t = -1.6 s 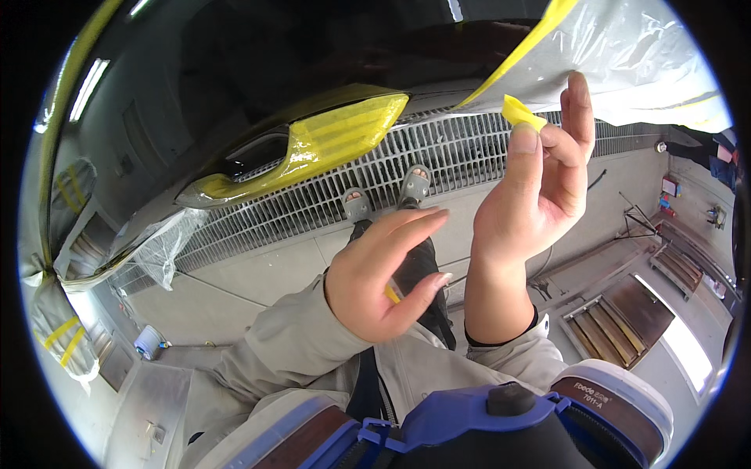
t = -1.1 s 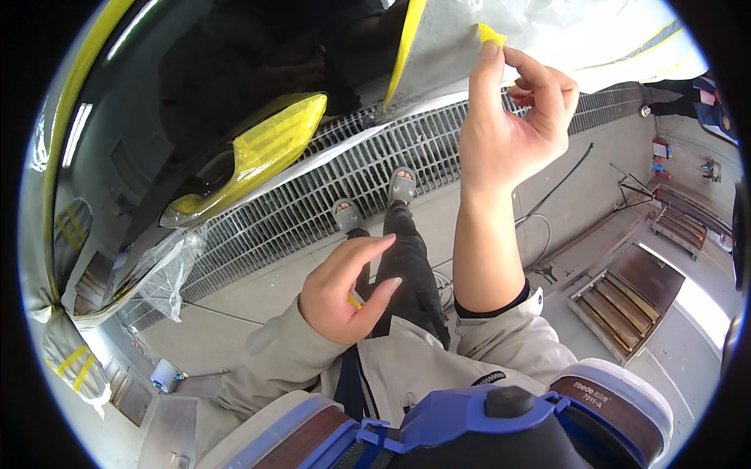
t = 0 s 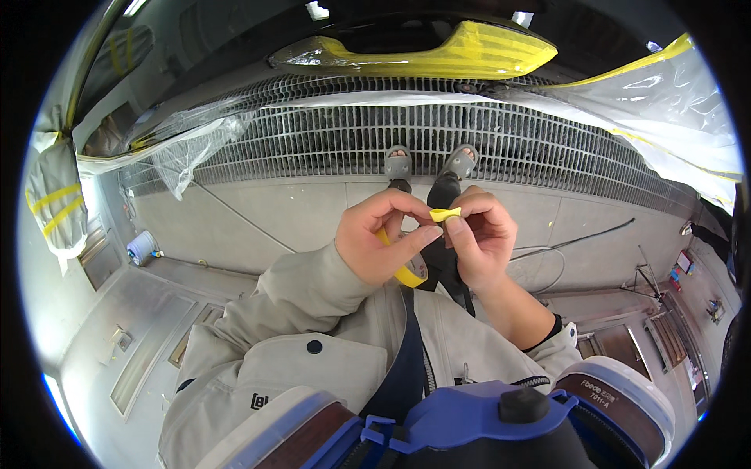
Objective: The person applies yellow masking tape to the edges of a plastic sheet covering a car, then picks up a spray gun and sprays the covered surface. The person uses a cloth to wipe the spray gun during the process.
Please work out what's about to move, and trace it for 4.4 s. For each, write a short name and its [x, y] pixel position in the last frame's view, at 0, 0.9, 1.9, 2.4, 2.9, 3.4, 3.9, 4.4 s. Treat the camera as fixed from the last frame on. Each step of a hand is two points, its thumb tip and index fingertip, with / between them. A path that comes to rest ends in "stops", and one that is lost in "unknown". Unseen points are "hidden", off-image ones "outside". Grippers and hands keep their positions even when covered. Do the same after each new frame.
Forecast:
yellow masking tape roll: [405, 263] [360, 333] [380, 363] [382, 376] [371, 376] [360, 377] [370, 336] [382, 286]
small piece of yellow tape: [444, 215] [399, 303] [395, 345] [407, 359] [413, 361] [406, 343] [428, 326] [422, 255]
left hand: [426, 235]/[424, 218] [370, 305]/[366, 298] [380, 345]/[367, 340] [395, 364]/[387, 367] [396, 360]/[394, 362] [372, 363]/[369, 364] [401, 329]/[399, 334] [383, 257]/[386, 245]
right hand: [444, 222]/[454, 216] [414, 314]/[397, 309] [406, 352]/[395, 354] [417, 356]/[407, 345] [429, 361]/[415, 354] [425, 347]/[413, 338] [443, 342]/[428, 310] [449, 250]/[450, 247]

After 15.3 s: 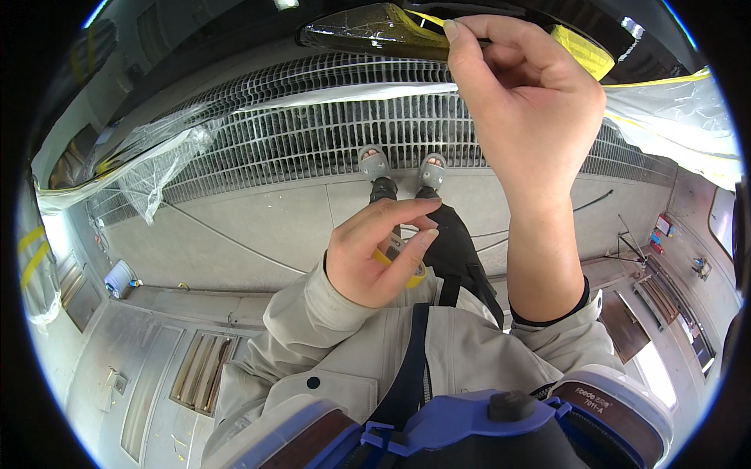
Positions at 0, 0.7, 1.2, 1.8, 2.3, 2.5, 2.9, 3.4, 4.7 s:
yellow masking tape roll: [400, 259] [399, 259] [397, 258] [396, 258] [396, 258] [399, 258] [384, 259] [369, 243] [422, 287]
small piece of yellow tape: hidden [429, 19] [429, 19] [429, 19] [433, 22] [427, 45] [396, 174] hidden [461, 207]
left hand: [424, 236]/[433, 201] [422, 237]/[432, 202] [421, 237]/[428, 200] [420, 236]/[428, 200] [420, 236]/[427, 203] [421, 234]/[428, 203] [396, 226]/[390, 225] [379, 245]/[370, 235] [424, 288]/[418, 279]

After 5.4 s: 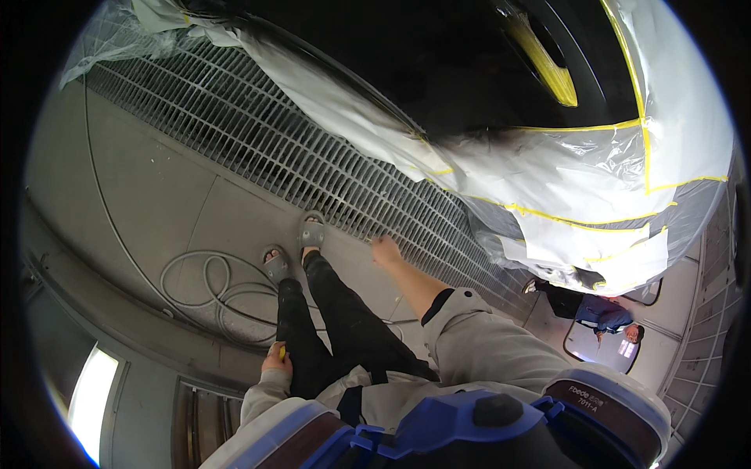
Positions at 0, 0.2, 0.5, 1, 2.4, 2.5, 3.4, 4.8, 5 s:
yellow masking tape roll: [283, 352] [288, 351] [285, 348] [284, 345] [283, 337] [275, 339] [210, 336] [274, 357] [269, 369]
small piece of yellow tape: [368, 240] [351, 254] hidden hidden hidden hidden hidden hidden hidden
left hand: [286, 355]/[283, 343] [292, 353]/[288, 340] [289, 349]/[285, 337] [289, 347]/[285, 333] [289, 341]/[284, 326] [280, 344]/[276, 329] [223, 340]/[201, 318] [278, 372]/[262, 365] [268, 383]/[252, 373]
right hand: [373, 235]/[374, 245] [354, 243]/[358, 253] [371, 230]/[376, 235] [417, 229]/[418, 233] [364, 344]/[373, 334] [367, 342]/[376, 335] [410, 304]/[407, 302] [422, 290]/[415, 288] [409, 300]/[404, 300]

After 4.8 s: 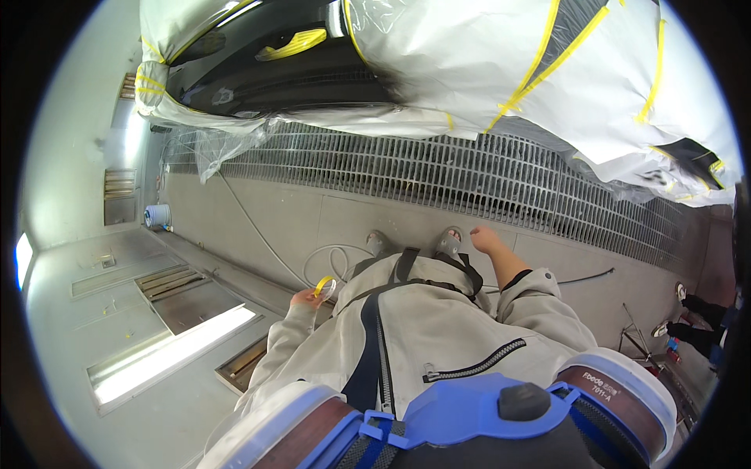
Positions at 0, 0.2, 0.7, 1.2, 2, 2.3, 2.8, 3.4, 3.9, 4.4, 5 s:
yellow masking tape roll: [325, 287] [322, 296] [324, 300] [323, 275] [307, 263] [306, 256] [320, 224] [341, 213] [432, 249] [420, 250] [426, 253]
left hand: [324, 296]/[318, 293] [317, 303]/[310, 297] [331, 307]/[325, 308] [325, 281]/[320, 284] [311, 270]/[309, 267] [309, 258]/[308, 259] [317, 232]/[315, 227] [320, 240]/[321, 227] [351, 285]/[349, 276] [362, 307]/[342, 292] [362, 309]/[339, 297]
right hand: [473, 235]/[471, 235] [473, 250]/[473, 252] [486, 244]/[485, 243] [470, 251]/[475, 257] [442, 258]/[439, 248] [444, 260]/[445, 255] [397, 204]/[402, 200] [340, 212]/[342, 195] [407, 254]/[420, 250] [395, 260]/[411, 246] [404, 257]/[417, 258]

